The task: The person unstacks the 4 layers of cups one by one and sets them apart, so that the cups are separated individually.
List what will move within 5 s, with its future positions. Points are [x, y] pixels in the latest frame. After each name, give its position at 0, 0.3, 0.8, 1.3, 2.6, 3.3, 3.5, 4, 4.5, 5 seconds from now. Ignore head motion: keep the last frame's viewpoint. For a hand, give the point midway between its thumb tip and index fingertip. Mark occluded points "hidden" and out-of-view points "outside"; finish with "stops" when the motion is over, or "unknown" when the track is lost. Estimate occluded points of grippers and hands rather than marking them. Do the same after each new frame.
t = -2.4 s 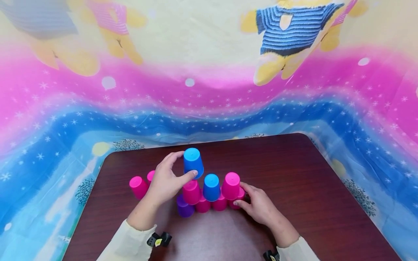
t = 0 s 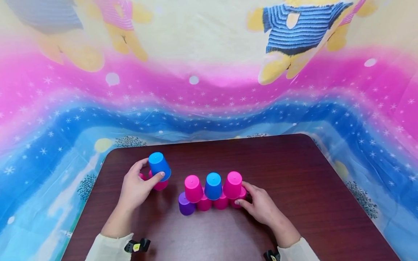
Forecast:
blue plastic cup: [159, 165] [155, 166] [146, 168] [140, 169] [124, 175] [114, 178] [115, 180] [120, 182] [122, 184] [123, 185]
left hand: [156, 166] [152, 167] [144, 169] [138, 171] [122, 176] [113, 180] [113, 182] [117, 184] [119, 186] unknown

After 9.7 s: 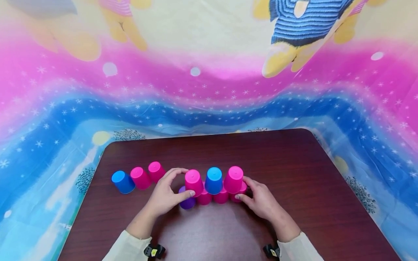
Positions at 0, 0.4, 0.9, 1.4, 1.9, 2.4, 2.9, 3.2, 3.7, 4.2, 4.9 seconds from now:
pink plastic cup: [194, 182] [194, 182] [194, 181] [189, 181] [184, 181] [177, 181] [169, 181] [165, 183] [160, 185] stops
left hand: [193, 182] [196, 183] [196, 183] [192, 181] [186, 182] [179, 182] [170, 181] [167, 182] [160, 185] stops

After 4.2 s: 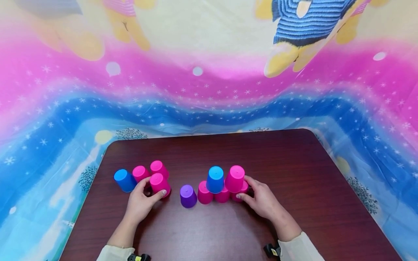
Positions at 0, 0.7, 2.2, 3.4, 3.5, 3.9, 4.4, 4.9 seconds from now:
left hand: [161, 185] [161, 186] [156, 177] [181, 178] [182, 177] [188, 178] [198, 181] [204, 182]

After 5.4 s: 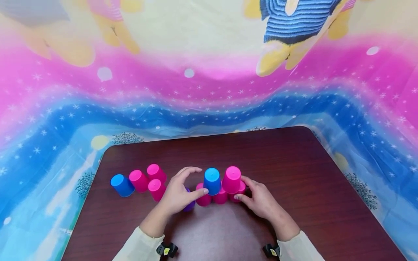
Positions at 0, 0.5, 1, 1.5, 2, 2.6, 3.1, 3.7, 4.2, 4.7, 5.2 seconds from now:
blue plastic cup: [212, 181] [212, 180] [212, 180] [207, 179] [199, 178] [189, 178] [182, 178] [170, 179] [161, 178] [154, 182] [147, 184]
left hand: [206, 181] [212, 180] [213, 180] [208, 179] [200, 178] [189, 177] [182, 178] [170, 178] [158, 178] [151, 180] [143, 182]

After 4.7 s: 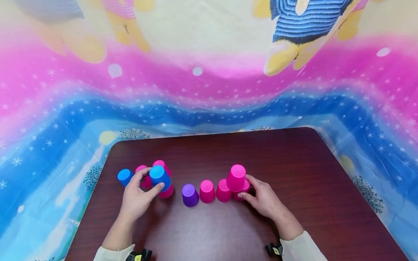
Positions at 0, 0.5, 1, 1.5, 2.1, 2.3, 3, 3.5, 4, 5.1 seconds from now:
blue plastic cup: [160, 178] [153, 180] [142, 181] [140, 185] [144, 188] [144, 188] [146, 189] stops
left hand: [158, 176] [150, 178] [139, 180] [137, 184] [141, 187] [142, 187] [144, 189] [145, 189] [145, 186] [163, 175]

